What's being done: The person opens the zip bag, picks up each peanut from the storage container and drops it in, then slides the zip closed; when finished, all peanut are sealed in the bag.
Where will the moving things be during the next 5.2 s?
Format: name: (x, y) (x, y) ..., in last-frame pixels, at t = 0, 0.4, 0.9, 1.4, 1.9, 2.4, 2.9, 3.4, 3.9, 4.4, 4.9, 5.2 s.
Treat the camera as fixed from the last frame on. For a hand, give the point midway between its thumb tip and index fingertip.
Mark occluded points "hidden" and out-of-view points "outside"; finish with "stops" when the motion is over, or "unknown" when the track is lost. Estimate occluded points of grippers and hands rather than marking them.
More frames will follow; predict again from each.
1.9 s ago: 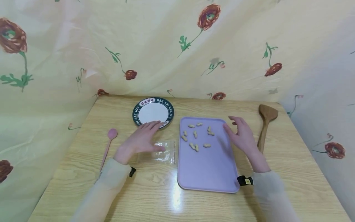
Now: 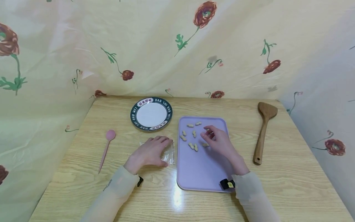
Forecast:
clear plastic zip bag: (167, 153) (168, 152) (172, 148) (177, 144) (176, 144) (176, 146) (178, 145) (178, 146) (176, 148) (175, 147) stops
left hand: (176, 153) (177, 152) (182, 148) (189, 145) (190, 146) (188, 137) (187, 139) (188, 143) (185, 144) stops
right hand: (208, 132) (207, 133) (201, 135) (193, 143) (191, 145) (191, 145) (190, 145) (188, 146) (186, 148) (185, 148) (186, 147) (188, 145)

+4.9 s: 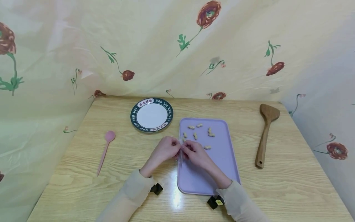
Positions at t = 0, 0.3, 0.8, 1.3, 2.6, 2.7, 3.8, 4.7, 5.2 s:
left hand: (186, 148) (187, 147) (185, 146) (184, 146) (175, 153) (174, 153) (182, 143) (188, 146) (186, 146)

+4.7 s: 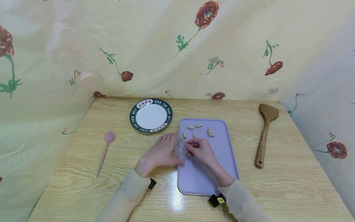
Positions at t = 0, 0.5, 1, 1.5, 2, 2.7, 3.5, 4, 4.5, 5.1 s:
peanut in shell: (208, 148) (208, 148) (208, 148) (208, 148) (207, 147) (206, 145) (192, 139) (184, 147) (182, 152) hidden
right hand: (190, 145) (191, 146) (198, 139) (214, 135) (213, 147) (212, 147) (199, 141) (191, 148) (188, 152) (188, 151)

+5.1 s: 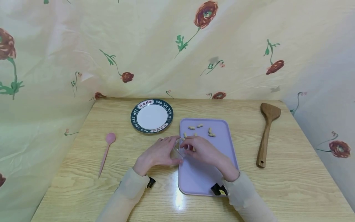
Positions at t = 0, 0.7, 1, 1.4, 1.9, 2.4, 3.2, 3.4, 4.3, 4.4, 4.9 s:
peanut in shell: (212, 135) (212, 135) (212, 135) (212, 135) (212, 135) (211, 136) (200, 139) (194, 143) (184, 153) (184, 153) hidden
right hand: (188, 151) (195, 144) (208, 135) (219, 133) (219, 137) (219, 137) (208, 140) (202, 143) (192, 153) stops

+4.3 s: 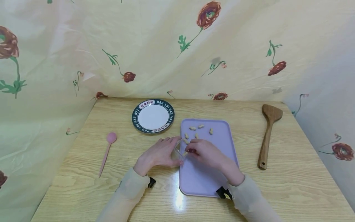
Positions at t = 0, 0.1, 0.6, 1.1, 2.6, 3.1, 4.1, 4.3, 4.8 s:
peanut in shell: (211, 131) (211, 131) (211, 131) (211, 131) (212, 131) (212, 132) (197, 136) (190, 141) (182, 149)
right hand: (193, 153) (193, 153) (193, 152) (194, 152) (216, 133) (217, 134) (202, 138) (196, 142) (187, 150)

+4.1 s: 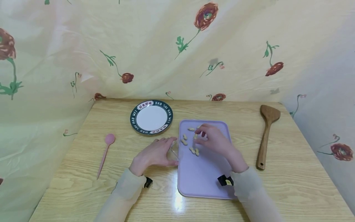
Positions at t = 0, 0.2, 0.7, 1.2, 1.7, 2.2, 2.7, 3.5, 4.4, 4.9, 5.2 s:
peanut in shell: (195, 137) (189, 142) (181, 150) (179, 151) hidden hidden hidden hidden hidden hidden hidden
peanut in shell: (200, 127) (200, 127) (200, 127) (200, 127) (200, 127) (200, 127) (199, 127) (199, 127) (200, 128) (194, 133) (185, 141)
right hand: (201, 138) (194, 143) (186, 151) (184, 153) (185, 153) (185, 152) (193, 140) (206, 127) (207, 127) (201, 133) (191, 142)

